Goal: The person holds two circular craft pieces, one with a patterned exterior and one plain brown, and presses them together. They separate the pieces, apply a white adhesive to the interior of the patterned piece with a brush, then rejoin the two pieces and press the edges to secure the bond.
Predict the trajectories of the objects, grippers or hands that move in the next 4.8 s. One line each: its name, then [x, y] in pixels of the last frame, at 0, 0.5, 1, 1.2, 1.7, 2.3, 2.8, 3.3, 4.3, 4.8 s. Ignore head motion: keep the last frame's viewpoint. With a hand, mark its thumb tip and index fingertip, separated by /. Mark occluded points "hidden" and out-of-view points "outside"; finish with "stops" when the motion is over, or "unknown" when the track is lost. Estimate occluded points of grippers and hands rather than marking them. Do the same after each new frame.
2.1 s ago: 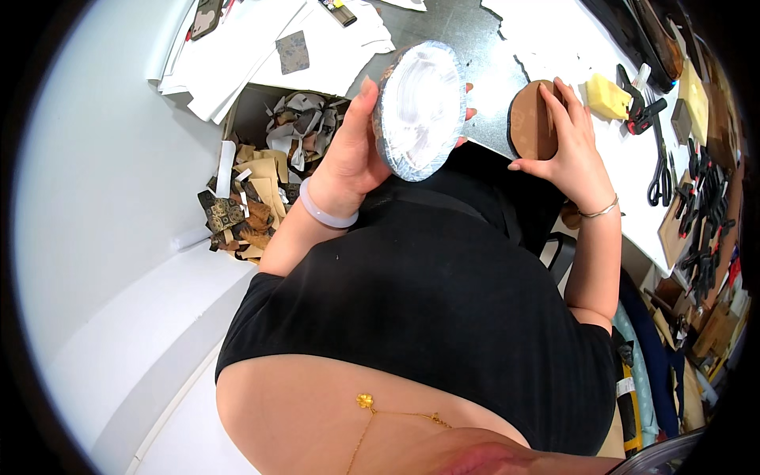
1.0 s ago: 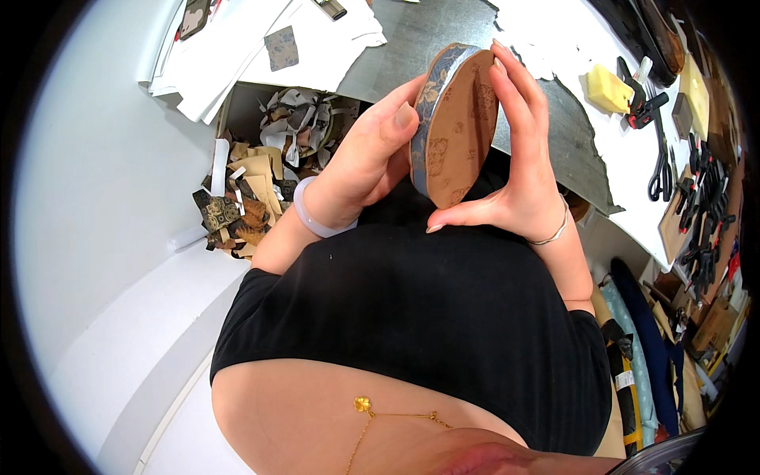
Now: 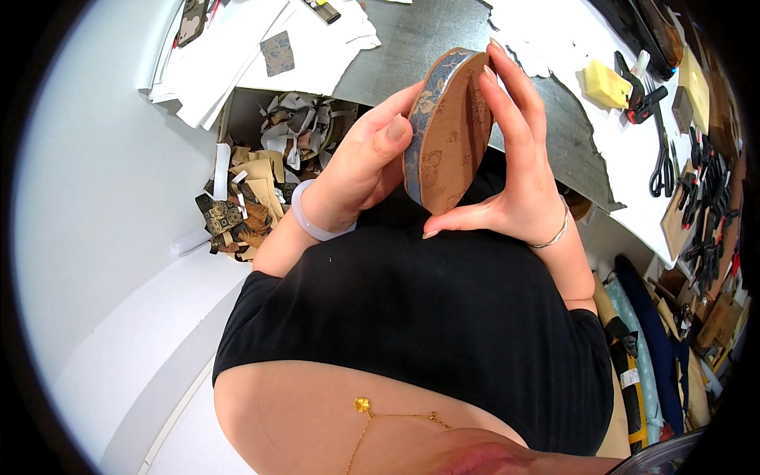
oval base with blue patterned rim: [423, 116] [417, 119] [411, 116] [406, 116] [410, 113] [405, 128] [385, 101] [388, 114] [385, 170] [380, 171]
brown oval panel: [456, 135] [455, 136] [450, 133] [449, 131] [479, 123] [498, 131] [559, 87] [534, 97] [432, 182] [424, 179]
left hand: [402, 116]/[451, 81] [391, 120]/[445, 86] [388, 116]/[441, 89] [383, 110]/[439, 86] [342, 65]/[420, 59] [380, 54]/[459, 105] [325, 56]/[411, 54] [427, 145]/[348, 61] [369, 186]/[366, 185] [373, 199]/[362, 201]

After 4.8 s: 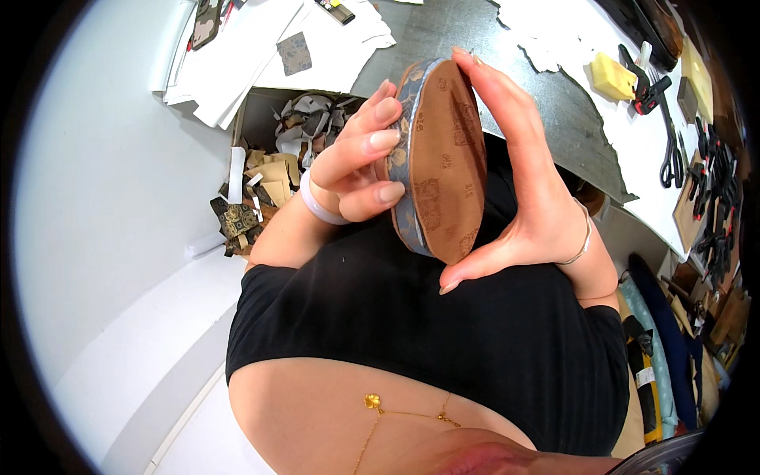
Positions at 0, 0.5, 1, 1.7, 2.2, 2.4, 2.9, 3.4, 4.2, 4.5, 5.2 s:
oval base with blue patterned rim: [404, 157] [404, 154] [402, 153] [378, 133] [362, 121] [359, 118] [433, 38] [439, 45] [453, 49] hidden hidden
brown oval panel: [449, 162] [447, 159] [445, 158] [395, 118] [405, 81] [424, 94] [459, 81] [454, 87] [448, 98] [455, 103] [465, 115]
left hand: [396, 186]/[389, 183] [398, 194]/[389, 192] [378, 210]/[379, 163] [432, 133]/[358, 69] [440, 162]/[374, 24] [450, 176]/[398, 28] [397, 108]/[398, 47] [389, 95]/[391, 52] [422, 171]/[380, 51] [425, 170]/[387, 53] [427, 178]/[396, 59]
right hand: [449, 284]/[474, 64] [447, 283]/[472, 63] [447, 284]/[454, 80] [486, 250]/[496, 48] [603, 87]/[575, 62] [536, 74]/[484, 66] [500, 97]/[494, 68] [496, 105]/[492, 73] [486, 113]/[481, 78] [491, 161]/[498, 54] [497, 177]/[508, 66]

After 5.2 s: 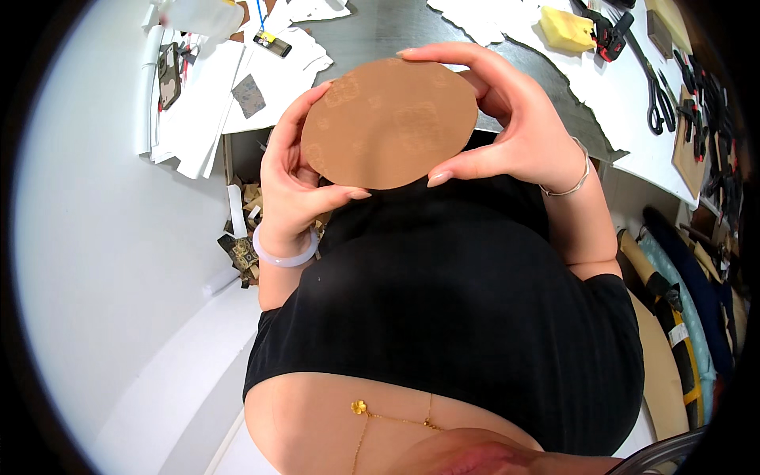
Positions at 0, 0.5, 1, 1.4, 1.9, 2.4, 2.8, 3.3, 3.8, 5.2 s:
oval base with blue patterned rim: hidden hidden hidden hidden [381, 82] [392, 121] [394, 116] [403, 82] [408, 91] [411, 93]
brown oval panel: [389, 122] [387, 126] [393, 100] [391, 97] [392, 115] [394, 133] [397, 128] [405, 96] [409, 100] [411, 101]
left hand: [371, 192]/[321, 84] [367, 195]/[318, 88] [374, 166]/[331, 67] [364, 156]/[335, 68] [357, 145]/[330, 90] [357, 156]/[349, 111] [365, 135]/[360, 100] [394, 99]/[390, 69] [405, 103]/[402, 75] [414, 100]/[414, 72]
right hand: [435, 176]/[414, 59] [439, 185]/[409, 60] [450, 143]/[422, 40] [447, 139]/[420, 34] [443, 108]/[426, 52] [454, 111]/[435, 81] [452, 103]/[432, 81] [447, 89]/[437, 68] [452, 92]/[437, 71] [442, 98]/[433, 75]

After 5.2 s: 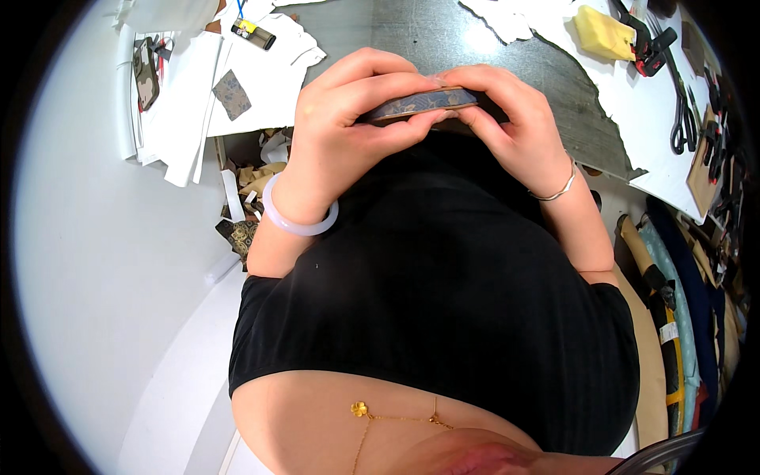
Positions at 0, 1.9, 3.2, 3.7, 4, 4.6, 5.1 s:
oval base with blue patterned rim: [422, 103] [434, 104] [443, 117] [454, 130] [456, 121] [435, 91] [433, 119]
brown oval panel: [422, 114] [442, 98] [443, 105] [454, 126] [455, 105] [441, 108] [433, 160]
left hand: [425, 112]/[426, 81] [407, 170]/[390, 59] [407, 182]/[385, 55] [413, 189]/[391, 63] [420, 175]/[398, 45] [398, 131]/[390, 86] [393, 167]/[363, 105]
right hand: [457, 109]/[449, 82] [495, 79]/[473, 66] [487, 153]/[489, 42] [496, 185]/[509, 52] [493, 159]/[501, 48] [512, 108]/[473, 90] [489, 167]/[487, 126]

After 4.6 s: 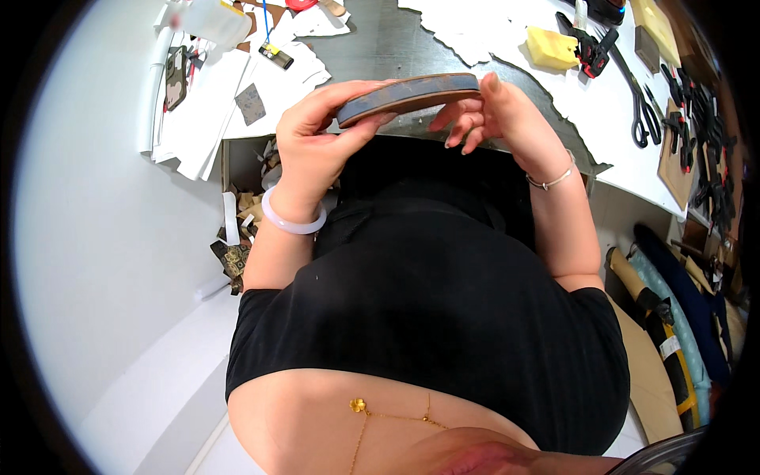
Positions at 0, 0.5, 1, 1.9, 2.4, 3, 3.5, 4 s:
oval base with blue patterned rim: [408, 91] [404, 104] [397, 105] [395, 91] [395, 153] [398, 163] [402, 156] [400, 143]
brown oval panel: [413, 104] [405, 135] [398, 146] [403, 130] [396, 165] [400, 175] [403, 165] [402, 154]
left hand: [381, 123]/[375, 85] [374, 142]/[356, 97] [387, 128]/[378, 101] [372, 120]/[374, 102] [389, 174]/[389, 132] [399, 174]/[392, 126] [395, 165]/[394, 137] [391, 160]/[386, 124]
right hand: [465, 98]/[441, 97] [448, 136]/[445, 108] [437, 126]/[426, 105] [444, 105]/[437, 92] [441, 170]/[434, 130] [441, 170]/[437, 134] [432, 165]/[427, 130] [437, 149]/[435, 119]

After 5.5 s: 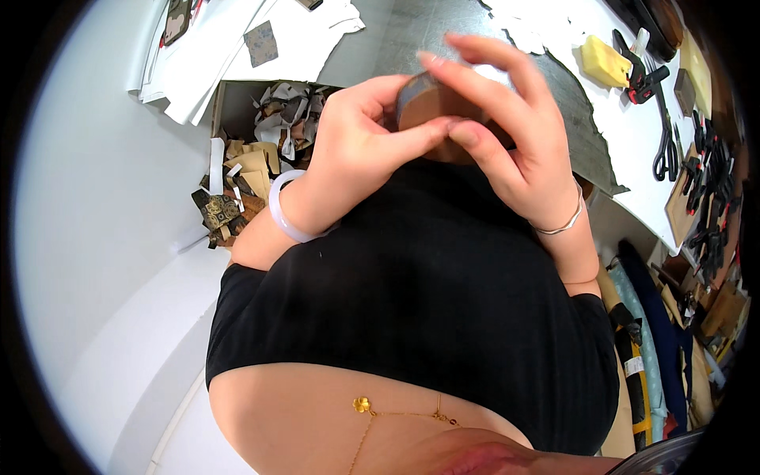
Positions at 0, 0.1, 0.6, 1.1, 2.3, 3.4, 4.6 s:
oval base with blue patterned rim: [437, 95] [446, 83] [438, 80] [433, 92] [425, 108] [440, 77] [487, 123]
brown oval panel: [446, 119] [456, 106] [470, 82] [461, 92] [461, 115] [440, 109] [438, 117]
left hand: [448, 125]/[445, 96] [454, 103]/[445, 80] [454, 154]/[433, 20] [442, 131]/[439, 25] [428, 179]/[446, 43] [401, 116]/[395, 62] [391, 87]/[423, 79]
right hand: [452, 127]/[450, 61] [445, 141]/[483, 26] [447, 145]/[522, 17] [440, 163]/[502, 28] [447, 176]/[511, 37] [469, 137]/[542, 35] [485, 192]/[538, 14]

